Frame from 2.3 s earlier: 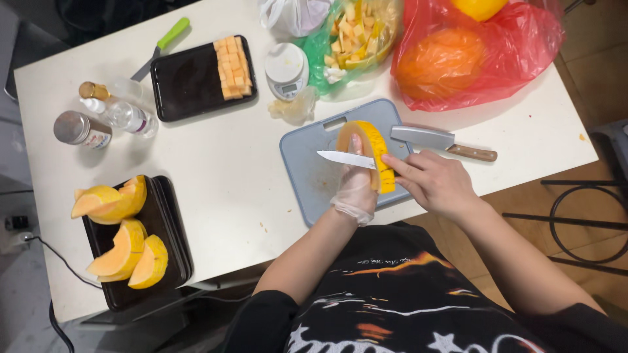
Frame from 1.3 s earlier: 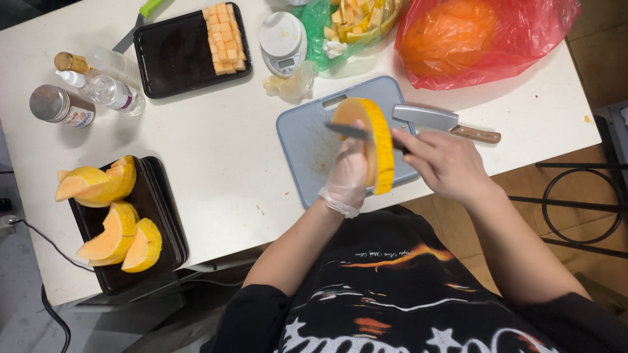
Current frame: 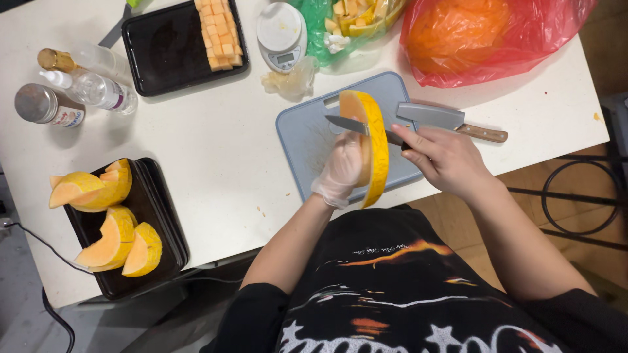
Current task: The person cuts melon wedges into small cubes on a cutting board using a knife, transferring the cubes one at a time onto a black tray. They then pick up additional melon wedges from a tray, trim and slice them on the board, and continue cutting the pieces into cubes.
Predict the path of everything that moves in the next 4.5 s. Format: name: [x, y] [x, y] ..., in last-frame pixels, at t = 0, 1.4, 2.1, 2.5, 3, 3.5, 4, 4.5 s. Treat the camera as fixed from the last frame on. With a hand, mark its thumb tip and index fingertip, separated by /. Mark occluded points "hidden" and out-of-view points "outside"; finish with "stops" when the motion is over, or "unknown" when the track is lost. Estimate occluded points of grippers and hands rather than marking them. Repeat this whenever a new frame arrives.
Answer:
curved melon slice: [363, 139] [375, 145] [364, 145] [367, 150] [371, 149] [373, 154] [360, 151] [371, 159]
left hand: [358, 124]/[380, 131] [364, 135]/[389, 145] [356, 130]/[378, 139] [353, 138]/[379, 140] [384, 152]/[381, 143] [385, 155]/[383, 145] [373, 150]/[367, 148] [380, 159]/[375, 155]
right hand: [402, 155]/[390, 126] [404, 147]/[392, 119] [405, 155]/[396, 125] [395, 150]/[383, 123] [396, 159]/[387, 130] [398, 167]/[390, 136] [402, 168]/[395, 138] [395, 151]/[389, 118]

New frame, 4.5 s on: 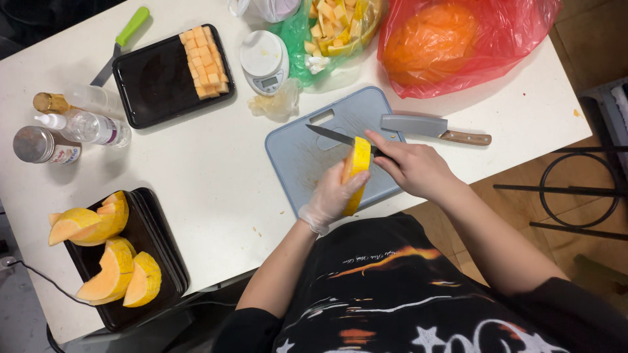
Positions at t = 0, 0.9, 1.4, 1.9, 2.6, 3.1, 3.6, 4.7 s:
black-handled knife: [361, 145] [373, 109] outside outside [390, 168] [398, 198] [385, 211] [384, 168]
curved melon slice: [356, 174] [314, 172] [299, 177] [307, 168] [318, 173] [342, 173] [352, 185] [337, 170]
yellow melon rind strip: hidden [358, 138] [333, 20] [338, 12] hidden hidden hidden hidden
left hand: [365, 173]/[361, 169] [324, 166]/[326, 164] [304, 170]/[306, 166] [321, 168]/[318, 160] [327, 169]/[328, 167] [340, 183]/[334, 160] [342, 200]/[343, 175] [317, 195]/[316, 170]
right hand: [378, 165]/[369, 134] [361, 129]/[364, 132] outside [353, 18]/[363, 25] [388, 179]/[389, 188] [393, 207]/[392, 217] [390, 214]/[380, 225] [365, 184]/[369, 180]

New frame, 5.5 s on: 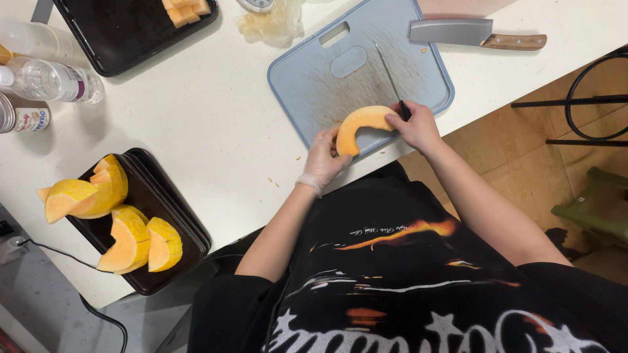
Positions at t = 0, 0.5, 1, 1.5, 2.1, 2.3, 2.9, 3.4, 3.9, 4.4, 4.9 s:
black-handled knife: [398, 96] [396, 96] [389, 136] [367, 164] [368, 163] [369, 163] [367, 165] [366, 163] [382, 171] [416, 158] [407, 157]
curved melon slice: [363, 117] [363, 117] [364, 118] [365, 120] [366, 119] [367, 118] [367, 119] [368, 118] [374, 118] stops
small melon end piece: hidden hidden hidden hidden hidden hidden hidden hidden [337, 126] [327, 110] hidden
left hand: [351, 155]/[341, 127] [349, 161]/[341, 129] [346, 156]/[341, 131] [346, 158]/[337, 138] [347, 156]/[338, 137] [348, 157]/[339, 137] [348, 157]/[339, 138] [349, 157]/[340, 137] [344, 139]/[325, 111] [359, 132]/[360, 106] [356, 125]/[359, 100]
right hand: [387, 117]/[392, 112] [386, 114]/[391, 109] [392, 147]/[382, 156] [372, 171]/[369, 183] [371, 168]/[372, 179] [372, 169]/[373, 179] [371, 169]/[373, 181] [368, 165]/[370, 177] [388, 178]/[396, 195] [422, 163]/[420, 184] [414, 162]/[411, 182]

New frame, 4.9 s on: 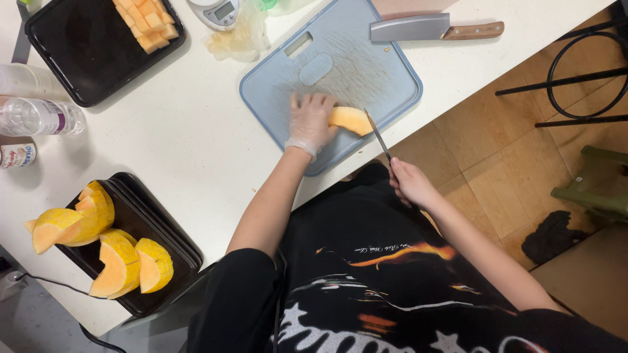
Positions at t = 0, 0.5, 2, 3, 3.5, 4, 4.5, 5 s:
black-handled knife: [388, 154] [380, 153] [370, 154] [373, 154] [371, 154] [380, 147] [381, 151] [370, 148]
curved melon slice: [350, 119] [349, 111] [355, 123] [355, 123] [356, 121] [358, 119] [356, 113] [359, 108]
small melon end piece: hidden hidden [293, 113] [292, 112] [292, 110] [309, 121] stops
left hand: [333, 128]/[333, 103] [332, 114]/[336, 89] [346, 142]/[332, 120] [347, 140]/[333, 124] [348, 139]/[334, 123] [342, 129]/[339, 111] [338, 113]/[359, 101] [341, 103]/[351, 85]
right hand: [395, 159]/[394, 179] [388, 156]/[388, 176] [373, 160]/[376, 175] [375, 159]/[378, 171] [373, 159]/[376, 171] [384, 154]/[382, 171] [386, 157]/[384, 174] [375, 156]/[373, 172]

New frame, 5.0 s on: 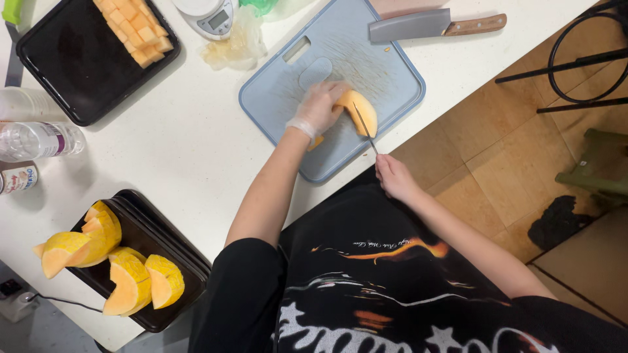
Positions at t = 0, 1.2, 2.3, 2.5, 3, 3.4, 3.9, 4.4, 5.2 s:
black-handled knife: [374, 148] [365, 148] [366, 147] [366, 147] [366, 148] [373, 148] [392, 145] [394, 144] [389, 148]
curved melon slice: [360, 110] [360, 110] [360, 108] [360, 108] [361, 110] [359, 109] [354, 121] stops
left hand: [342, 105]/[351, 86] [337, 107]/[337, 97] [337, 105]/[335, 98] [337, 105]/[336, 98] [338, 107]/[336, 100] [338, 108]/[338, 85] [342, 128]/[337, 106] [342, 135]/[343, 117] [343, 142]/[334, 109]
right hand: [379, 156]/[378, 172] [368, 155]/[368, 167] [369, 155]/[369, 166] [368, 154]/[370, 166] [369, 155]/[369, 166] [376, 157]/[372, 170] [396, 152]/[389, 168] [397, 150]/[393, 166] [394, 154]/[390, 171]

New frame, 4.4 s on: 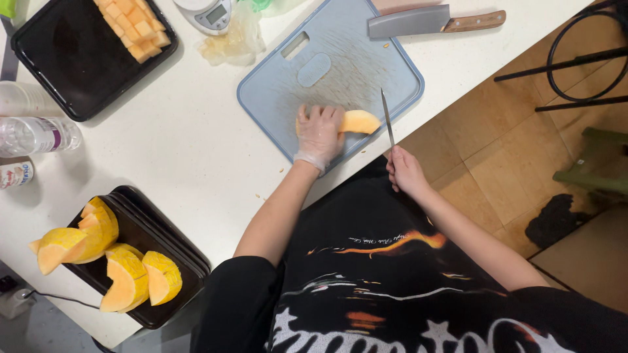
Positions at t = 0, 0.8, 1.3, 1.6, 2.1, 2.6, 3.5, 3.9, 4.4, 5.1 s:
black-handled knife: [392, 141] [388, 145] [379, 145] [377, 148] [381, 145] [375, 155] [352, 155] [351, 154] [348, 151] [331, 142]
left hand: [340, 132]/[342, 114] [342, 139]/[333, 106] [340, 148]/[330, 110] [339, 148]/[329, 111] [338, 143]/[329, 112] [330, 145]/[327, 114] [327, 143]/[328, 116] [328, 143]/[328, 116] [327, 141]/[327, 116] [328, 132]/[328, 119]
right hand: [396, 147]/[391, 163] [393, 151]/[389, 168] [382, 152]/[379, 168] [379, 154]/[376, 170] [382, 153]/[376, 167] [367, 164]/[359, 170] [343, 160]/[334, 164] [341, 159]/[332, 161] [336, 156]/[328, 160] [320, 151]/[312, 156]

